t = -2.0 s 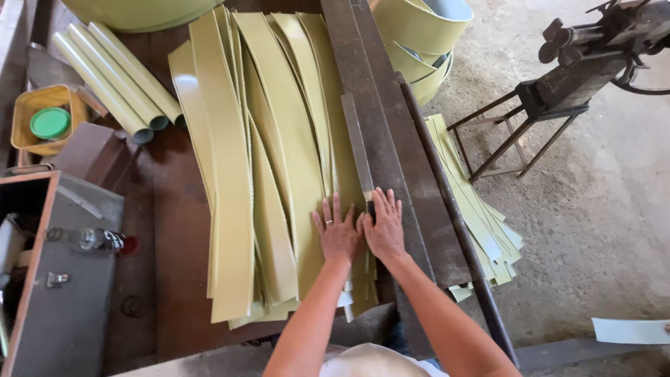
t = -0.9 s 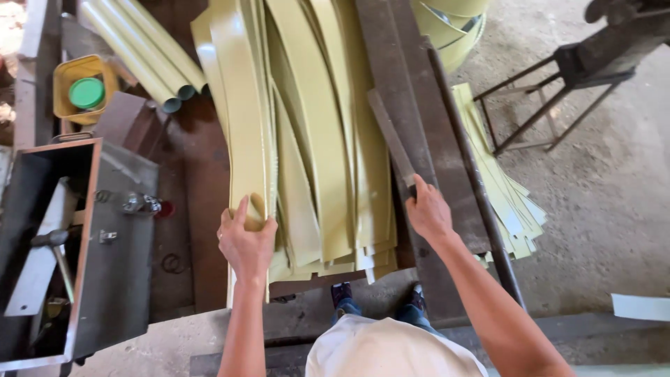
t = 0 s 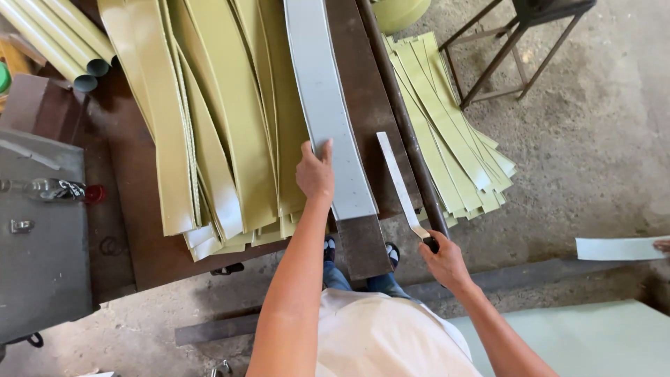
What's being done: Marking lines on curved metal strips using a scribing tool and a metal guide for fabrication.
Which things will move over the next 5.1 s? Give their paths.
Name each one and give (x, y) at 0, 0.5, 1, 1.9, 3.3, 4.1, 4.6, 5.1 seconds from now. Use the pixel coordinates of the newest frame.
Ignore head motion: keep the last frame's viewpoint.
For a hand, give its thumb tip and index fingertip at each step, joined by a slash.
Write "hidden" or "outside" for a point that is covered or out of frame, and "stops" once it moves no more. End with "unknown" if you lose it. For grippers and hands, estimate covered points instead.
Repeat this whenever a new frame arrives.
flat metal bar tool with black handle: (402, 193) (405, 200) (428, 225) (417, 229) (394, 232) (433, 310) (437, 256) (385, 239)
left hand: (331, 142)/(314, 147) (353, 147)/(346, 123) (354, 148)/(346, 124) (358, 157)/(355, 133) (356, 156)/(354, 130) (357, 159)/(356, 133) (356, 159)/(354, 133) (356, 158)/(348, 132)
right hand: (420, 245)/(425, 235) (420, 234)/(422, 251) (431, 226)/(437, 251) (431, 271)/(433, 290) (408, 269)/(405, 289) (435, 305)/(423, 316) (440, 276)/(432, 293) (400, 278)/(406, 296)

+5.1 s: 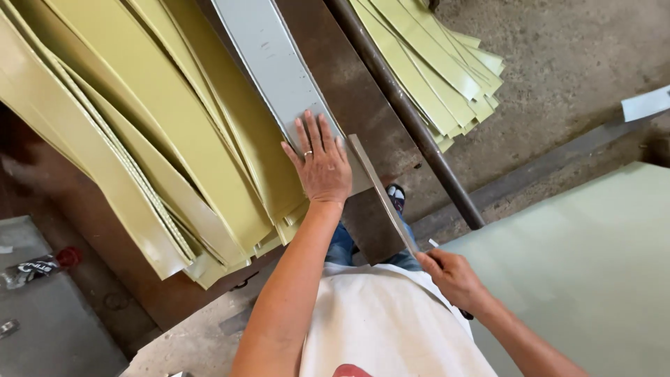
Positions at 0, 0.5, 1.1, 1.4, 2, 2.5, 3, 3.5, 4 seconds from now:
flat metal bar tool with black handle: (394, 218) (418, 197) (471, 193) (469, 212) (418, 198) (405, 172) (412, 152) (340, 169) (413, 158)
curved metal strip, yellow with grey underside: (267, 52) (264, 47) (261, 50) (267, 56) (267, 67) (260, 60) (266, 72) (267, 72) (266, 84)
left hand: (339, 141)/(320, 114) (323, 124)/(309, 106) (328, 127)/(311, 98) (326, 127)/(308, 98) (323, 126)/(306, 97) (299, 90)/(287, 65) (299, 99)/(285, 71) (301, 101)/(287, 75) (290, 87)/(274, 61)
right hand: (421, 256)/(430, 270) (441, 256)/(442, 245) (484, 240)/(474, 271) (474, 224)/(471, 258) (430, 213)/(437, 246) (425, 209)/(430, 234) (425, 171)/(423, 214) (363, 196)/(376, 229) (434, 186)/(432, 223)

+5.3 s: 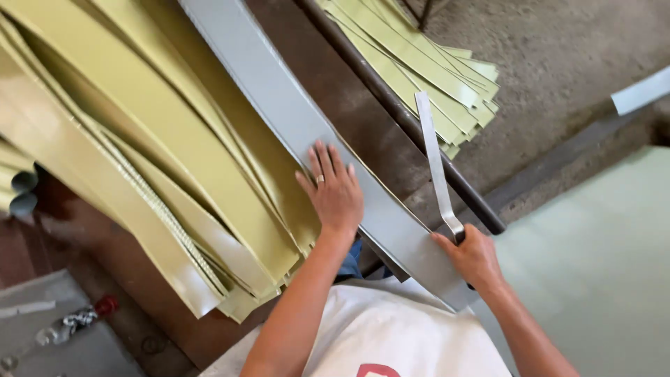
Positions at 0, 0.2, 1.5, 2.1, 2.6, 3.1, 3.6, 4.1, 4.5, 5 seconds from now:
flat metal bar tool with black handle: (441, 191) (465, 205) (423, 253) (456, 253) (435, 214) (456, 186) (388, 201) (457, 206) (456, 196) (415, 179)
curved metal strip, yellow with grey underside: (314, 141) (317, 152) (358, 191) (353, 182) (355, 183) (342, 162) (347, 175) (364, 191) (370, 191) (371, 189)
left hand: (349, 165)/(331, 144) (350, 186)/(338, 169) (360, 174)/(347, 150) (360, 172)/(346, 148) (357, 166)/(344, 144) (334, 136)/(319, 113) (334, 138)/(319, 116) (334, 127)/(319, 109) (332, 120)/(317, 95) (329, 119)/(313, 95)
right hand: (435, 236)/(458, 243) (450, 259)/(474, 265) (461, 283)/(468, 307) (486, 247)/(481, 271) (457, 249)/(468, 275) (459, 219)/(471, 248) (425, 218)/(431, 241) (450, 250)/(474, 266) (481, 205)/(475, 235) (441, 210)/(456, 237)

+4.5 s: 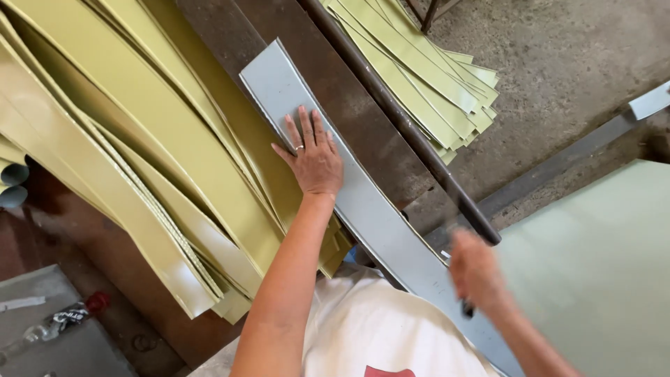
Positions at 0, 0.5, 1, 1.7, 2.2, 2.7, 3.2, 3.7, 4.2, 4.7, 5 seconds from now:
flat metal bar tool with black handle: (450, 220) (410, 201) (381, 204) (374, 174) (400, 164) (373, 151) (386, 146) (348, 151) (366, 121) (376, 143) (393, 157)
curved metal strip, yellow with grey underside: (364, 209) (365, 208) (367, 220) (363, 209) (357, 196) (360, 203) stops
left hand: (329, 136)/(314, 110) (326, 135)/(310, 110) (327, 137)/(312, 113) (299, 102)/(282, 79) (299, 100)/(282, 76) (293, 95)/(280, 71) stops
right hand: (475, 231)/(468, 260) (435, 235)/(448, 263) (419, 217)/(431, 250) (408, 211)/(421, 238) (416, 165)/(417, 201) (398, 160)/(401, 189) (393, 166)/(409, 195) (378, 176)/(396, 200) (384, 136)/(392, 170) (395, 181)/(402, 208) (412, 202)/(413, 210)

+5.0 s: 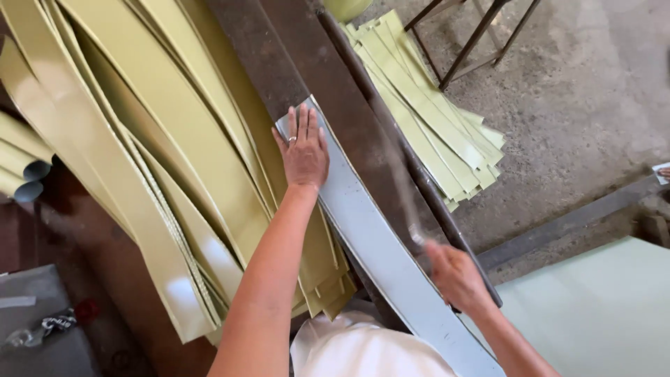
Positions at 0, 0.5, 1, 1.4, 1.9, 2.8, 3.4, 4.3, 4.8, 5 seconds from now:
flat metal bar tool with black handle: (408, 207) (456, 262) (392, 191) (420, 225) (402, 278) (410, 244) (381, 241) (408, 288) (438, 270) (406, 272)
curved metal strip, yellow with grey underside: (375, 249) (386, 257) (351, 239) (309, 182) (288, 163) (301, 152) (290, 146) (301, 161) (303, 157) (300, 164)
left hand: (319, 135)/(307, 114) (320, 130)/(311, 109) (402, 321)/(390, 307) (349, 252)/(344, 253) (340, 227)/(327, 236) (341, 215)/(326, 224) (339, 211)/(326, 222) (348, 226)/(332, 228) (353, 230)/(337, 234) (351, 238)/(337, 240)
right hand: (424, 254)/(424, 261) (450, 315)/(470, 317) (384, 239)/(396, 244) (433, 274)/(439, 277) (431, 338)/(449, 344) (431, 317)/(446, 321) (413, 284)/(430, 289) (431, 342)/(451, 352) (428, 333)/(446, 343) (420, 319)/(442, 332)

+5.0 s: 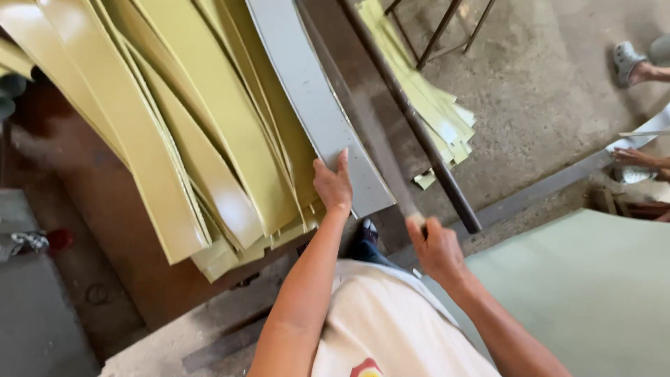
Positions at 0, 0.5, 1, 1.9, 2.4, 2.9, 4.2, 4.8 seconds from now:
flat metal bar tool with black handle: (396, 180) (420, 175) (426, 142) (395, 158) (404, 148) (383, 176) (409, 150) (392, 177)
curved metal strip, yellow with grey underside: (299, 73) (303, 100) (313, 113) (329, 131) (334, 145) (348, 160) (353, 181) (353, 181)
left hand: (344, 150)/(329, 162) (358, 180)/(342, 193) (353, 170)/(341, 175) (339, 145)/(322, 154) (347, 159)/(339, 170) (364, 186)/(351, 194) (345, 155)/(325, 154) (344, 155)/(326, 152)
right hand: (409, 222)/(429, 235) (409, 227)/(425, 239) (413, 210)/(432, 226) (407, 218)/(423, 230) (403, 207)/(419, 220) (406, 218)/(422, 229) (411, 212)/(424, 230) (405, 224)/(423, 238)

